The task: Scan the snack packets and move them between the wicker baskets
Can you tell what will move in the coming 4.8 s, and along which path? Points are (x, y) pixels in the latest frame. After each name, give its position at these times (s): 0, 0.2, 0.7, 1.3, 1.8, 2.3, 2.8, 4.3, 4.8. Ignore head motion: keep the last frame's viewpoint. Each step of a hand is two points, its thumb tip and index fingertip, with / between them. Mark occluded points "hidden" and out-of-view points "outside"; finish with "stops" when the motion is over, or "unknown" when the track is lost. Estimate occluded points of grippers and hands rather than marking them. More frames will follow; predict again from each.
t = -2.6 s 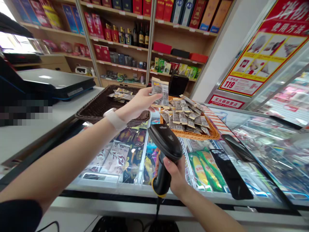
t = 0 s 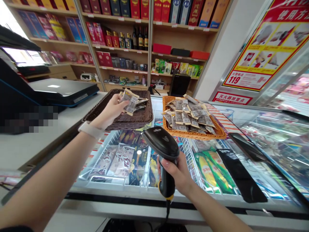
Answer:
black barcode scanner: (163, 152) (161, 150) (158, 154) (158, 154) (159, 156) (177, 156) (199, 149) (196, 145) (154, 122)
clear snack packet with tan edges: (132, 114) (134, 118) (134, 125) (133, 126) (146, 125) (182, 121) (220, 116) (220, 111) hidden
right hand: (159, 160)/(159, 162) (157, 157)/(158, 160) (151, 156)/(156, 162) (151, 157)/(159, 164) (153, 169)/(159, 172) (181, 182)/(169, 184) (212, 177)/(180, 180) (200, 166)/(182, 167) (148, 117)/(149, 127)

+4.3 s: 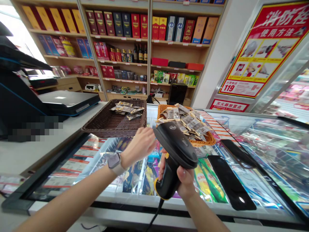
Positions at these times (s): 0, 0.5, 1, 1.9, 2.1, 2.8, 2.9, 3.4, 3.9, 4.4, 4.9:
black barcode scanner: (174, 151) (142, 131) (145, 124) (178, 160) (178, 161) (174, 165) (174, 166) (173, 165) (174, 164) (177, 163) (178, 161)
clear snack packet with tan edges: hidden hidden hidden (142, 137) (145, 137) (144, 139) (144, 139) (144, 140) (144, 139) (163, 129) (167, 127)
right hand: (173, 169)/(162, 172) (136, 127)/(139, 136) (139, 120)/(140, 127) (176, 162)/(175, 168) (176, 164)/(176, 170) (170, 168)/(174, 174) (170, 168)/(174, 175) (169, 168)/(172, 173) (170, 167)/(172, 171) (174, 165)/(173, 169) (176, 164)/(176, 169)

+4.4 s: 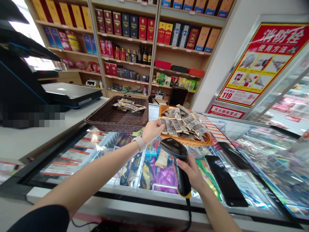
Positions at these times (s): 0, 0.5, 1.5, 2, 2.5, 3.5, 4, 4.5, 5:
black barcode scanner: (177, 157) (178, 156) (178, 155) (179, 156) (179, 156) (170, 151) (168, 162) (168, 167) (168, 169)
clear snack packet with tan edges: hidden hidden hidden hidden (128, 110) (134, 133) (132, 138) stops
left hand: (163, 124)/(159, 131) (168, 122)/(164, 131) (132, 120)/(129, 115) (130, 126)/(128, 123) (130, 119)/(129, 108) (130, 133)/(135, 125) (129, 138)/(134, 131) (128, 139)/(135, 134) (129, 138)/(134, 134)
right hand: (175, 158)/(173, 163) (176, 158)/(175, 164) (177, 158)/(174, 162) (178, 159)/(174, 162) (177, 158)/(175, 164) (168, 155)/(166, 156) (165, 168)/(167, 171) (164, 173)/(171, 179) (165, 177)/(171, 184)

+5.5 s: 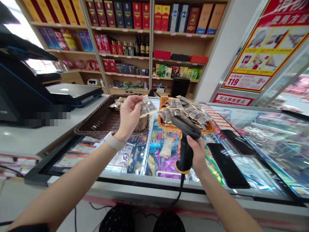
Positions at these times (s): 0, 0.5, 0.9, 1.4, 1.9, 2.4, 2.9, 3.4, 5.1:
black barcode scanner: (186, 135) (196, 131) (189, 133) (178, 139) (180, 139) (181, 142) (170, 146) (170, 149) (169, 144)
clear snack packet with tan edges: (147, 106) (182, 101) hidden hidden hidden hidden hidden hidden hidden
clear snack packet with tan edges: (138, 109) (138, 109) (138, 107) (139, 105) (139, 103) (154, 122) (152, 128) (146, 127) (178, 92)
left hand: (141, 105)/(143, 101) (182, 101)/(183, 96) (159, 98)/(158, 96) unknown
right hand: (185, 136)/(180, 142) (197, 132)/(186, 134) (189, 134)/(181, 139) (178, 145)/(175, 150) (179, 143)/(173, 145) (182, 150)/(177, 153) (168, 155)/(174, 160) (168, 157)/(174, 162) (165, 146)/(168, 151)

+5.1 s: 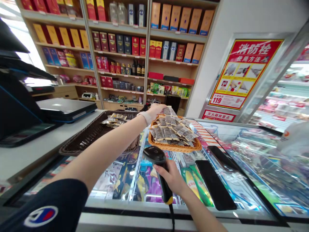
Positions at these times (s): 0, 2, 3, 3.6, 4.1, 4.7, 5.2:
black barcode scanner: (158, 164) (159, 163) (152, 175) (154, 174) (161, 163) stops
clear snack packet with tan edges: hidden (128, 115) (126, 148) (126, 147) (154, 116) (170, 116) hidden
left hand: (167, 105)/(165, 108) (128, 120)/(123, 116) (128, 135)/(127, 133) (129, 136)/(128, 133) (151, 108)/(149, 110) (170, 116)/(164, 114) (126, 117)/(119, 115)
right hand: (154, 166)/(158, 171) (155, 167)/(160, 172) (151, 188)/(155, 186) (151, 187)/(157, 185) (158, 165)/(159, 169) (157, 165)/(162, 169) (157, 166)/(161, 170)

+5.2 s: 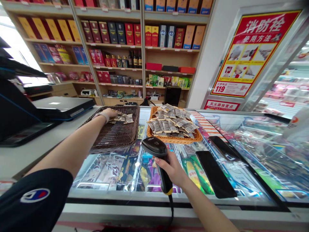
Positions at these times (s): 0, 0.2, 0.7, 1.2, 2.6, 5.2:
clear snack packet with tan edges: (117, 116) (117, 115) (123, 116) (124, 113) (135, 125) hidden
left hand: (123, 111)/(116, 109) (121, 109)/(109, 109) (126, 113)/(122, 112) (126, 122)/(118, 115) (137, 134)/(133, 125) unknown
right hand: (154, 159)/(159, 163) (153, 160)/(158, 164) (153, 160)/(159, 165) (154, 162)/(157, 165) (154, 164)/(161, 169) (152, 165)/(156, 166)

